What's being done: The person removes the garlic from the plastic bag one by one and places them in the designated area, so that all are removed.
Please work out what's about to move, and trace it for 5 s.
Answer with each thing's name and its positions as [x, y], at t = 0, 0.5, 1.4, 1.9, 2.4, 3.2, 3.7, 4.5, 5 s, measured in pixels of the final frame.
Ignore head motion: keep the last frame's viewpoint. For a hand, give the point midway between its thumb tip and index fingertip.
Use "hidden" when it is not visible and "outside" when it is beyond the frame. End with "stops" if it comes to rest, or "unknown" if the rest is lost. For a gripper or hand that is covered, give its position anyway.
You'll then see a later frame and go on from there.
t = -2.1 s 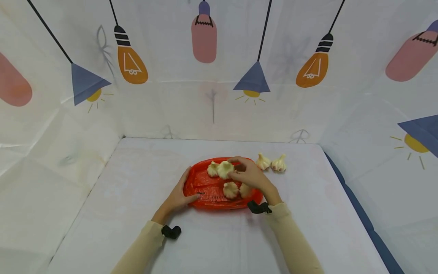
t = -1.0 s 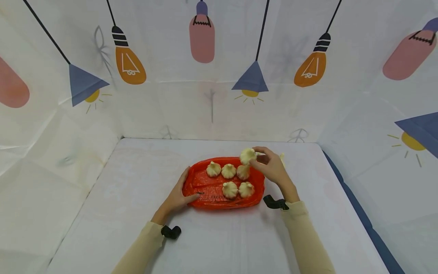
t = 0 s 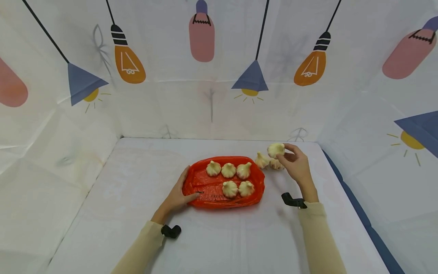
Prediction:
white garlic bulb: [276, 151] [288, 153] [295, 162] stops
right hand: [282, 151] [294, 154] [301, 163] [300, 166] [299, 164] [302, 163] [299, 155] [263, 151] [244, 153]

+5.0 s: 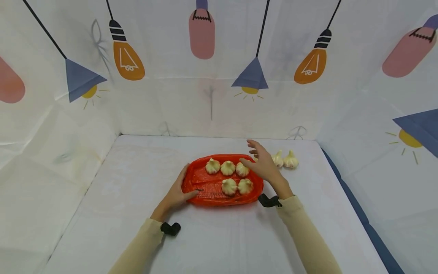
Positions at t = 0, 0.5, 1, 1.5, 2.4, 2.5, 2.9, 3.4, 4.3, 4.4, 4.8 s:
right hand: [244, 151] [228, 155] [220, 160] [215, 165] [212, 165] [212, 165] [211, 167] stops

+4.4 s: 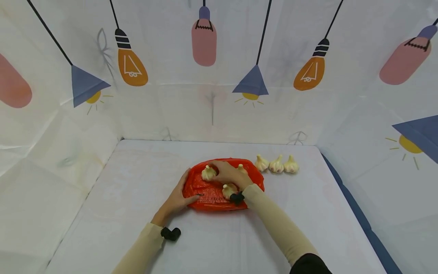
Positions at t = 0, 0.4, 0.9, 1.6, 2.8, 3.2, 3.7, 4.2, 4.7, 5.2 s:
white garlic bulb: [208, 174] [210, 172] [216, 165] [240, 158] [267, 162] [276, 165] [291, 168] [303, 168] [309, 166] [309, 169]
right hand: [207, 174] [210, 173] [217, 166] [243, 161] [271, 165] [280, 166] [295, 169] [309, 170] [315, 168] [314, 170]

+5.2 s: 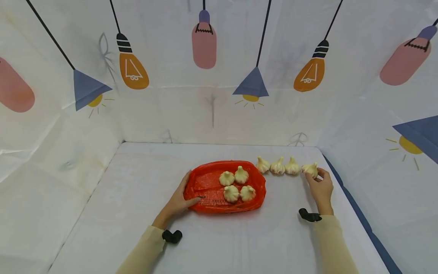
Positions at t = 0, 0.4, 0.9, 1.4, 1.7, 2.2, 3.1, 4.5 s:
right hand: [316, 172] [314, 172] [313, 172] [313, 172] [313, 173] [317, 171] [278, 166] [233, 182]

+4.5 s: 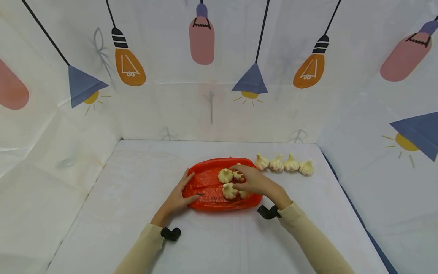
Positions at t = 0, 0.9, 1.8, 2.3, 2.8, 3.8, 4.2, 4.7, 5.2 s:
white garlic bulb: [230, 191] [229, 191] [229, 192] [230, 190] [234, 182] [256, 175] [265, 174] [272, 172] [275, 174]
right hand: [232, 180] [230, 191] [231, 193] [232, 191] [237, 185] [261, 177] [271, 177] [278, 177] [280, 178]

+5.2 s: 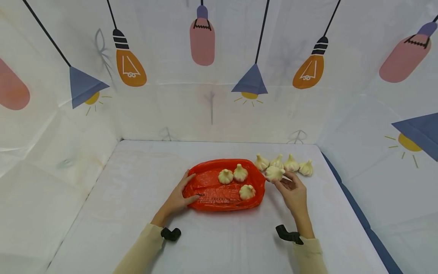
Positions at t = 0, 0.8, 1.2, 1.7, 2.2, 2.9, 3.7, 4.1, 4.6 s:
white garlic bulb: [274, 174] [270, 177] [269, 177] stops
right hand: [280, 179] [274, 181] [272, 181] [271, 180] [270, 180] [270, 179] [274, 178] [276, 174] [259, 164]

